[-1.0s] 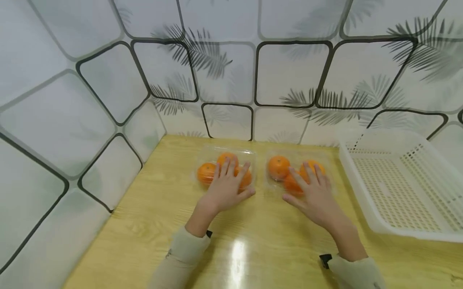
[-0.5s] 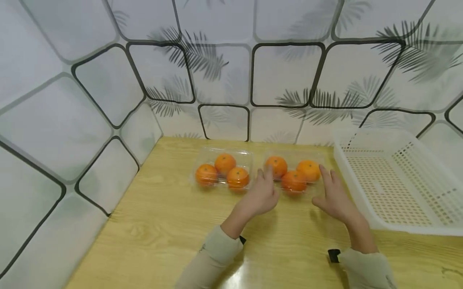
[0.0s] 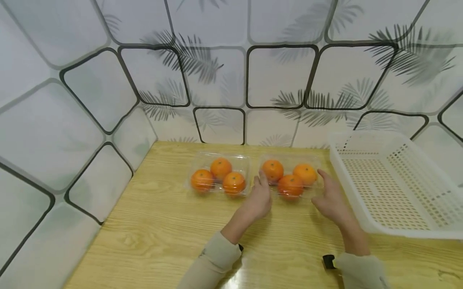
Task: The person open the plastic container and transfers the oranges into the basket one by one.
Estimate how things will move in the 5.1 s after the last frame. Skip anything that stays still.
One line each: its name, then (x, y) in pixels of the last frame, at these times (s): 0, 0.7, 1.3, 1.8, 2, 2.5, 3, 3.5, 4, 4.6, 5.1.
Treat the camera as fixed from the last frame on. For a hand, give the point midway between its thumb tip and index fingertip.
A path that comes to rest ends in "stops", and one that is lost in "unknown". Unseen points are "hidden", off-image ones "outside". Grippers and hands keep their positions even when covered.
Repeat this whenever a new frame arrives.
right hand: (318, 183) (312, 185) (310, 188) (308, 190) (309, 190) (310, 192) (312, 190) (313, 190) (317, 177) (321, 156) (324, 146)

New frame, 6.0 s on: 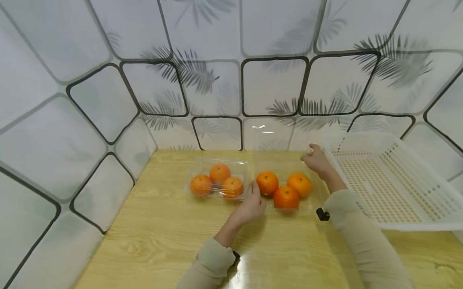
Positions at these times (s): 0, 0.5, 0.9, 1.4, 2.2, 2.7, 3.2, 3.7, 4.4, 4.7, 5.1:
light orange mandarin: (300, 185) (300, 185) (300, 185) (300, 185) (295, 182) (294, 184) (294, 183) (293, 183) (292, 183) (293, 181) (292, 175)
right hand: (306, 150) (304, 157) (308, 166) (299, 185) (298, 187) (297, 187) (297, 187) (296, 186) (291, 187) (291, 183) (290, 176)

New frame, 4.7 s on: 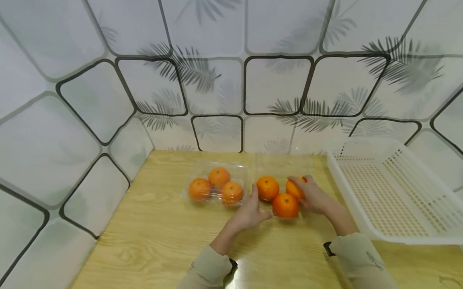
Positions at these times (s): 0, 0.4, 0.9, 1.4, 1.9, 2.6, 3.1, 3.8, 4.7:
light orange mandarin: (296, 188) (296, 182) (296, 179) (300, 172) (317, 169) (369, 149) (367, 158) (352, 172) (345, 170)
right hand: (292, 188) (292, 181) (293, 180) (298, 173) (315, 168) (366, 147) (365, 158) (351, 171) (345, 171)

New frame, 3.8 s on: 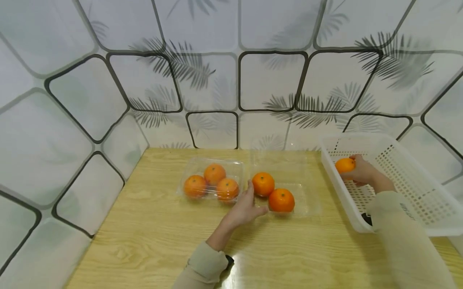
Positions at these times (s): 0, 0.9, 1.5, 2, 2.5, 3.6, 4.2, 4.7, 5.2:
right hand: (345, 166) (339, 166) (339, 165) (339, 166) (348, 168) (328, 165) (289, 183) (280, 185) (280, 190)

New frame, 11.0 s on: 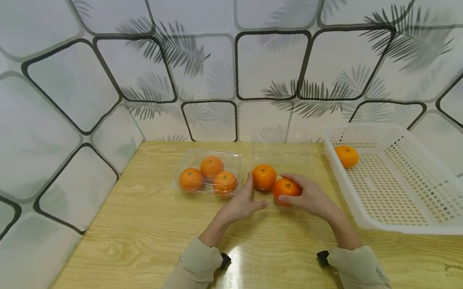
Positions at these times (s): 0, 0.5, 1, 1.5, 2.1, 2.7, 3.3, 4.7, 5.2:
dark orange mandarin: (287, 192) (288, 191) (288, 189) (295, 185) (326, 161) (337, 147) (354, 137) (372, 155) (367, 154)
right hand: (280, 186) (280, 184) (281, 182) (288, 179) (319, 155) (332, 141) (349, 130) (373, 145) (367, 145)

